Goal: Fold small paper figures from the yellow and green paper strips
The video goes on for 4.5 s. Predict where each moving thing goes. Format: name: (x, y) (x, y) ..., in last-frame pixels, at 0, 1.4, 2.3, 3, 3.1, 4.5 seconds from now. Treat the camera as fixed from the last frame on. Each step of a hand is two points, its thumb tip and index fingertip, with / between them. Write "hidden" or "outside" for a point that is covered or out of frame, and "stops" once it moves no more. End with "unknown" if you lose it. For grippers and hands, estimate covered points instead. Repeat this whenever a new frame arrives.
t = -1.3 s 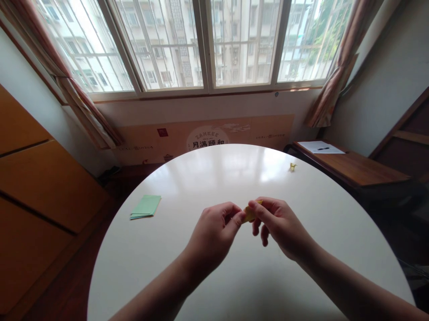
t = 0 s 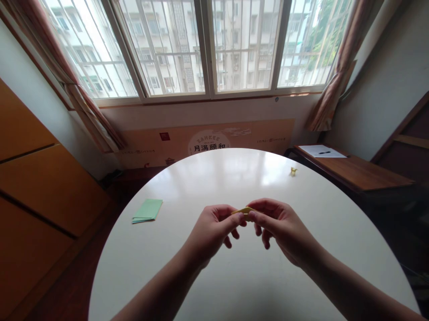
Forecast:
yellow diamond-shaped folded paper: (245, 212) (246, 222) (248, 224) (245, 223) (245, 223) (241, 218)
left hand: (249, 215)/(246, 225) (247, 216)/(247, 217) (249, 218)/(248, 215) (246, 214)/(246, 214) (247, 215)/(247, 216) (241, 213)/(243, 210)
right hand: (247, 214)/(245, 212) (243, 221)/(245, 225) (250, 215)/(241, 216) (249, 214)/(240, 213) (248, 214)/(240, 214) (250, 221)/(247, 209)

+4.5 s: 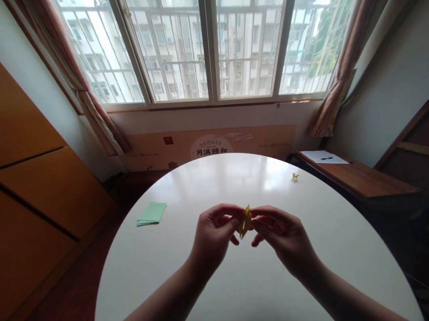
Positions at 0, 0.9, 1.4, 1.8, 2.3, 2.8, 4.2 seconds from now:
left hand: (244, 218)/(246, 214) (250, 224)/(250, 222) (255, 222)/(251, 218) (253, 220)/(252, 233) (255, 223)/(251, 235) (255, 226)/(250, 236) (251, 223)/(249, 233)
right hand: (253, 225)/(250, 214) (253, 226)/(257, 220) (252, 221)/(256, 211) (253, 222)/(251, 207) (251, 221)/(252, 229) (252, 218)/(252, 225) (253, 217)/(255, 225)

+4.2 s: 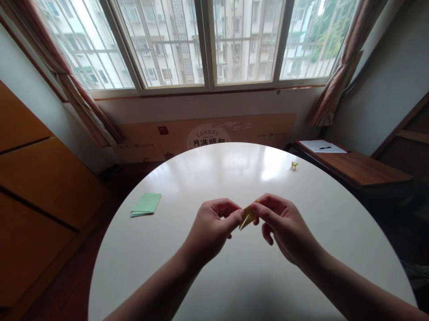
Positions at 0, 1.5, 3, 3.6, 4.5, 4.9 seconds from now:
yellow diamond-shaped folded paper: (249, 215) (242, 229) (245, 207) (247, 209) (249, 219) (247, 220)
left hand: (248, 213)/(245, 222) (242, 211)/(243, 216) (238, 201)/(238, 212) (238, 199)/(242, 197) (244, 214)/(245, 211) (244, 213)/(245, 214)
right hand: (250, 207)/(252, 214) (236, 226)/(236, 232) (247, 206)/(245, 217) (250, 202)/(245, 214) (249, 213)/(243, 225) (246, 213)/(239, 222)

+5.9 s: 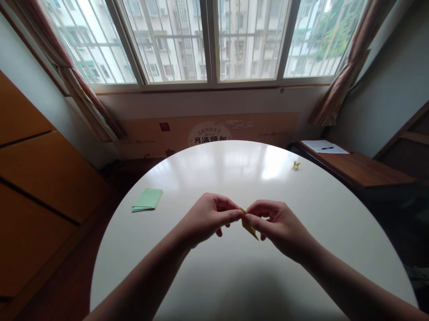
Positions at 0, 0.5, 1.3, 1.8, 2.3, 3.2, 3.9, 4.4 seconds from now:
yellow diamond-shaped folded paper: (249, 224) (250, 216) (249, 214) (249, 212) (252, 208) (254, 205) stops
left hand: (244, 216)/(244, 220) (252, 214)/(248, 220) (250, 212)/(248, 219) (250, 212)/(249, 219) (255, 212)/(252, 219) (257, 212)/(255, 221) (263, 213)/(261, 229) (261, 213)/(261, 233)
right hand: (243, 219)/(244, 227) (247, 207)/(249, 219) (248, 205)/(248, 216) (250, 203)/(248, 214) (253, 202)/(252, 211) (256, 200)/(255, 208) (257, 199)/(255, 208) (251, 202)/(252, 213)

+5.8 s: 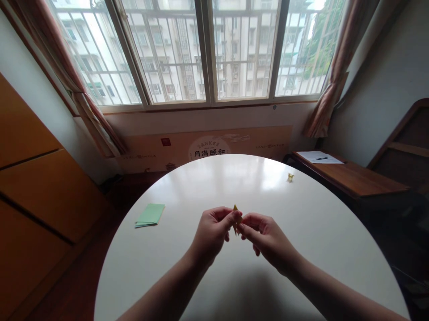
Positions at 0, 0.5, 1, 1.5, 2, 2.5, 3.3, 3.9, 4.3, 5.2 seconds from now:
yellow diamond-shaped folded paper: (236, 220) (237, 222) (239, 223) (246, 217) (246, 221) (250, 223) (252, 221) (252, 220) (250, 223) (250, 225)
left hand: (243, 212)/(243, 220) (242, 211)/(242, 223) (244, 212)/(241, 220) (240, 214)/(234, 216) (242, 220)/(243, 217) (245, 224)/(245, 223) (249, 224)/(248, 226) (242, 226)/(249, 225) (249, 224)/(244, 221) (248, 223)/(248, 223)
right hand: (236, 224)/(235, 233) (235, 226)/(235, 238) (244, 218)/(239, 221) (246, 215)/(246, 224) (246, 220)/(242, 222) (249, 220)/(251, 230) (249, 223)/(247, 227) (248, 223)/(248, 228) (249, 224)/(244, 228) (250, 222)/(243, 226)

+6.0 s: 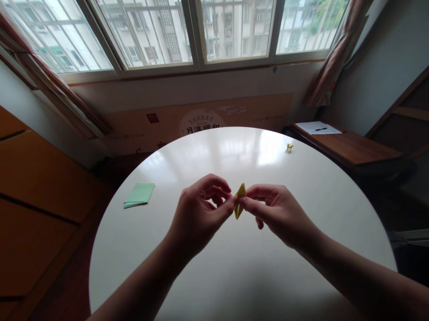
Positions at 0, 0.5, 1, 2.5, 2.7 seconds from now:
left hand: (239, 200)/(230, 197) (244, 203)/(245, 208) (246, 203)/(244, 217) (236, 195)/(232, 203) (236, 196)/(232, 204)

